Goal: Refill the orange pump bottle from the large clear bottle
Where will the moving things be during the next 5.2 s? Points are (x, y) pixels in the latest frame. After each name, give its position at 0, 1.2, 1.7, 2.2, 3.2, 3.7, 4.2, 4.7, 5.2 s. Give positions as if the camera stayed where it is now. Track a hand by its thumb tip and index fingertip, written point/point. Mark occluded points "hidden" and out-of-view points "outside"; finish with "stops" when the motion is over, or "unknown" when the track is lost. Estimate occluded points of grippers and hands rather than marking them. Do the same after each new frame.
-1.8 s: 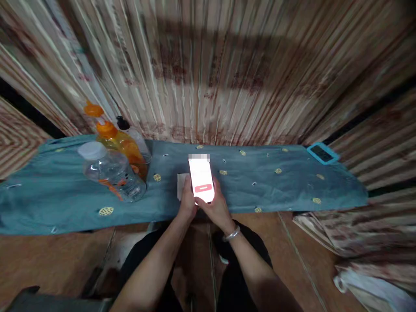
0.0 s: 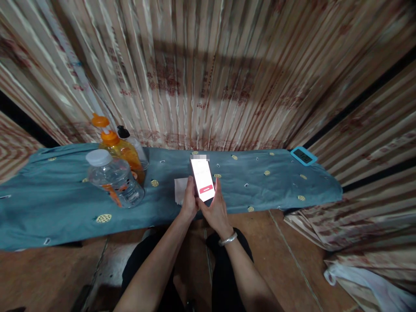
smartphone: (203, 180) (291, 180) stops
orange soap bottle: (127, 159) (127, 159) (127, 159) (127, 159) (127, 159) (127, 159) (130, 161) (182, 164) (191, 172)
orange pump head with tube: (105, 129) (105, 129) (105, 129) (105, 129) (105, 129) (105, 129) (111, 131) (181, 128) (193, 140)
left hand: (191, 175)/(206, 175) (201, 177)/(207, 180) (191, 176)/(198, 179) (192, 187)/(192, 187) (140, 189)/(101, 181) unknown
right hand: (198, 199)/(218, 180) (286, 185)/(297, 183) unknown

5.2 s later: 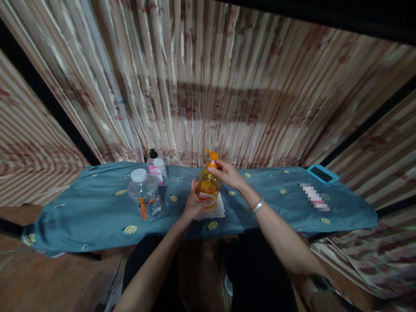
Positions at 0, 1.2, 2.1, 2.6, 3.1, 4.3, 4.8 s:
orange pump head with tube: (213, 160) (217, 160) (215, 159) (217, 160) (218, 159) (223, 154) (236, 134)
left hand: (213, 198)/(198, 178) (217, 197)/(208, 186) stops
right hand: (205, 168)/(207, 168) (210, 169)/(215, 164) (208, 168)/(212, 166) (208, 170)/(215, 164) (210, 169)/(217, 164) (218, 162)/(219, 162) (228, 143)/(232, 143)

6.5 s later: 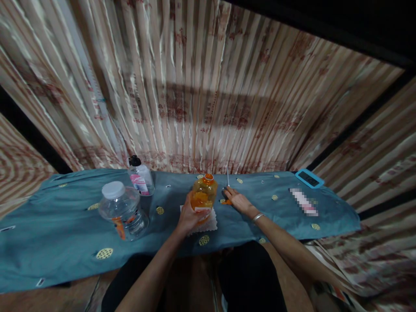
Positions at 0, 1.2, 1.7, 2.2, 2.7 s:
orange soap bottle: (203, 196) (203, 197) (203, 200) (199, 204) (199, 204)
orange pump head with tube: (228, 196) (246, 195) (246, 196) stops
left hand: (209, 210)/(198, 193) (209, 212)/(193, 190) (207, 218)/(188, 192) (136, 246)/(119, 228) (148, 210)/(105, 199)
right hand: (229, 199)/(223, 193) (248, 200)/(241, 191) (248, 206)/(247, 191) (191, 244)/(186, 229) (78, 196)/(123, 183)

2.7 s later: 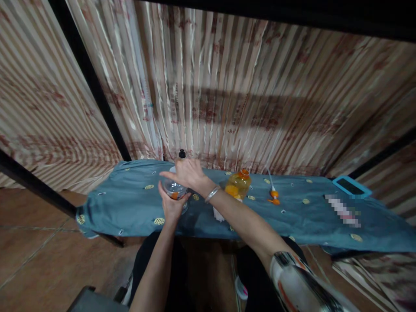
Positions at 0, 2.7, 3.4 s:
white bottle cap: (174, 171) (266, 209) (270, 214)
left hand: (191, 192)/(161, 180) (188, 192)/(168, 184) (189, 196)/(171, 186)
right hand: (156, 172)/(177, 167) (261, 205)/(261, 204) (266, 224)/(267, 216)

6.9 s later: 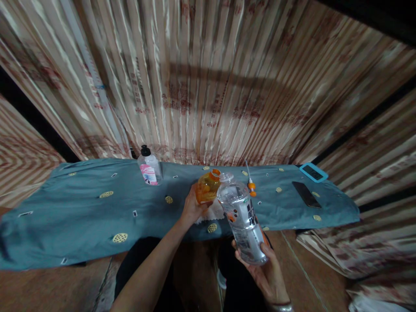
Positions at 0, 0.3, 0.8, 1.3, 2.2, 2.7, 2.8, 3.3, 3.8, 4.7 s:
large clear bottle: (241, 219) (245, 220) (249, 223) (251, 223) (255, 222) (257, 224) stops
right hand: (260, 242)/(250, 227) (265, 242)/(255, 227) (271, 250)/(262, 232) (274, 264)/(266, 237) (274, 263)/(272, 243) (277, 262)/(270, 237) (277, 262)/(271, 236) (276, 261)/(273, 234) (277, 263)/(273, 237) (275, 276)/(272, 245)

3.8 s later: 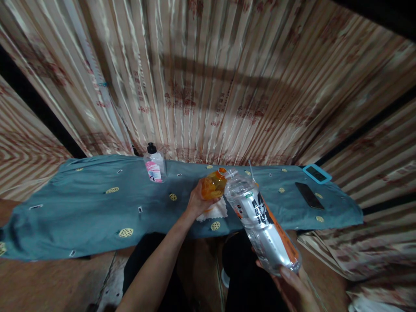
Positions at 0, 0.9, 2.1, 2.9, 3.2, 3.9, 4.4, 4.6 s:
right hand: (282, 261)/(277, 236) (280, 274)/(276, 244) (277, 277)/(276, 250) stops

